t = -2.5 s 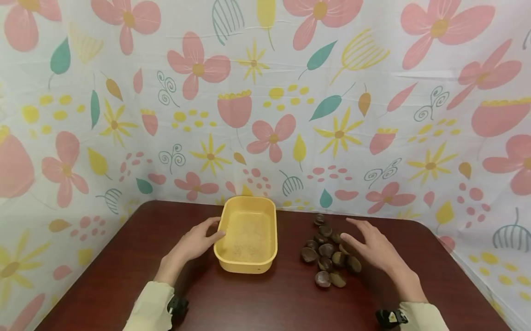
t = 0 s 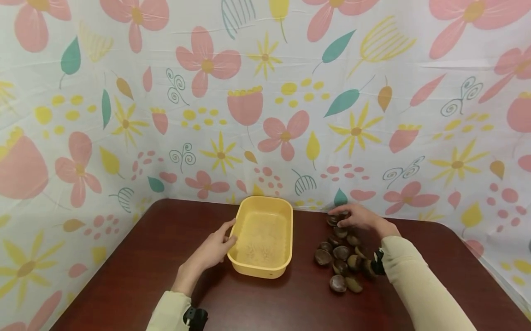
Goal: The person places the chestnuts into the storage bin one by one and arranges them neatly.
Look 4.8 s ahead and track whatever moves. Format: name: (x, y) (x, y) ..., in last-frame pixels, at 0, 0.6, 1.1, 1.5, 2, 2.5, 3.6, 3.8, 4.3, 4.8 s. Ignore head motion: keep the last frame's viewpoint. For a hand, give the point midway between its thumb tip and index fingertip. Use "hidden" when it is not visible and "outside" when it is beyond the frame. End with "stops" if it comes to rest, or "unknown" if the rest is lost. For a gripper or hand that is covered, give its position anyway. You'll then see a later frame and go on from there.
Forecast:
dark brown chestnut: (332, 221) (332, 213) (306, 199) (280, 196) (259, 199) (253, 207) (250, 210) (250, 212) stops
right hand: (342, 219) (341, 212) (316, 199) (289, 195) (269, 198) (262, 206) (260, 209) (261, 211) (262, 213) (267, 204)

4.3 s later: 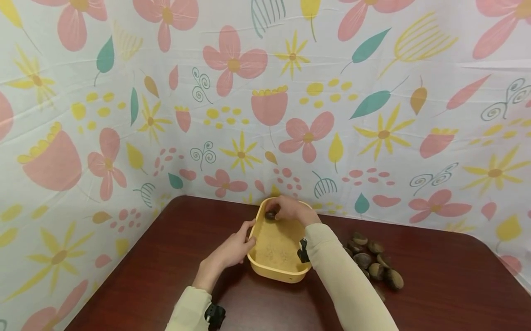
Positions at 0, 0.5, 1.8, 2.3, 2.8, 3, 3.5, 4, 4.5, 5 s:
dark brown chestnut: (343, 264) (343, 264) (343, 264) (343, 264) (343, 264) (343, 264) (346, 250) (328, 227) (295, 213) (275, 211)
right hand: (280, 214) (286, 206) (348, 247) (350, 258) (348, 265) (349, 265) (350, 250) (333, 229) (304, 215) (282, 213)

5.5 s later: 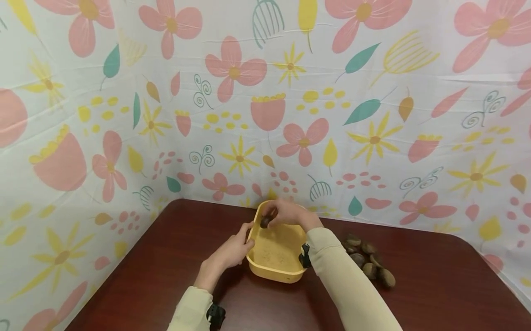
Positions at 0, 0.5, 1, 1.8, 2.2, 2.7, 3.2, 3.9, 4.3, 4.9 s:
dark brown chestnut: (265, 221) (267, 231) stops
glossy brown chestnut: (354, 291) (354, 291) (354, 291) (354, 291) (354, 291) (354, 291) (354, 291) (347, 269) (334, 256) (308, 236)
right hand: (274, 222) (277, 228) (290, 218) (343, 251) (357, 265) (361, 284) (361, 295) (353, 271) (341, 259) (314, 241)

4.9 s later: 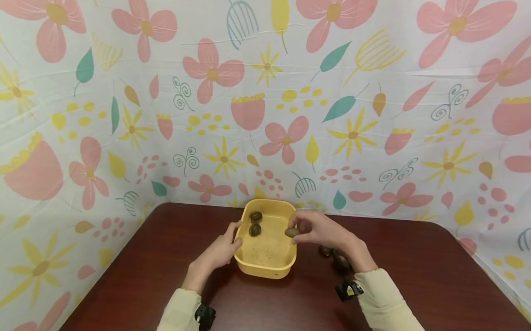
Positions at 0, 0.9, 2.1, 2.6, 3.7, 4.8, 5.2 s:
glossy brown chestnut: (292, 232) (260, 223) (254, 232) (250, 233) (254, 244) stops
right hand: (298, 236) (267, 226) (263, 235) (261, 234) (265, 241) (275, 228) (308, 236)

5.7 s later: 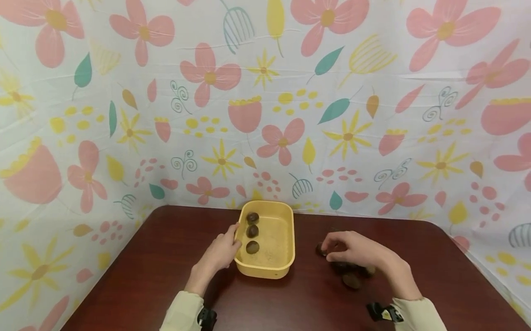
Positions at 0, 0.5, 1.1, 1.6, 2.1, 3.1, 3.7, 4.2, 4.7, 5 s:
olive-brown chestnut: (352, 281) (352, 281) (352, 281) (351, 281) (346, 274) (284, 238) (257, 239) (252, 246) (250, 254) (251, 249)
right hand: (333, 255) (356, 268) (361, 277) (359, 282) (352, 273) (292, 239) (268, 238) (262, 244) (260, 251) (260, 246)

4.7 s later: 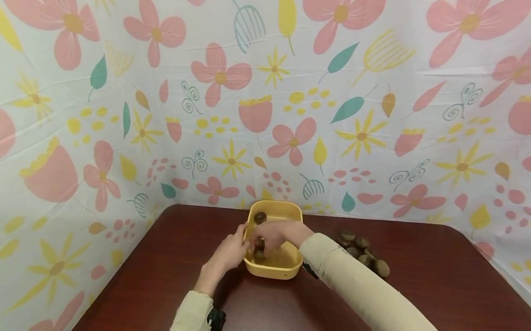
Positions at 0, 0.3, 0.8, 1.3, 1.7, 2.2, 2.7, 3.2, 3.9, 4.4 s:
right hand: (270, 253) (270, 247) (271, 245) (285, 231) (312, 236) (350, 250) (367, 260) (361, 262) (355, 266) (355, 266)

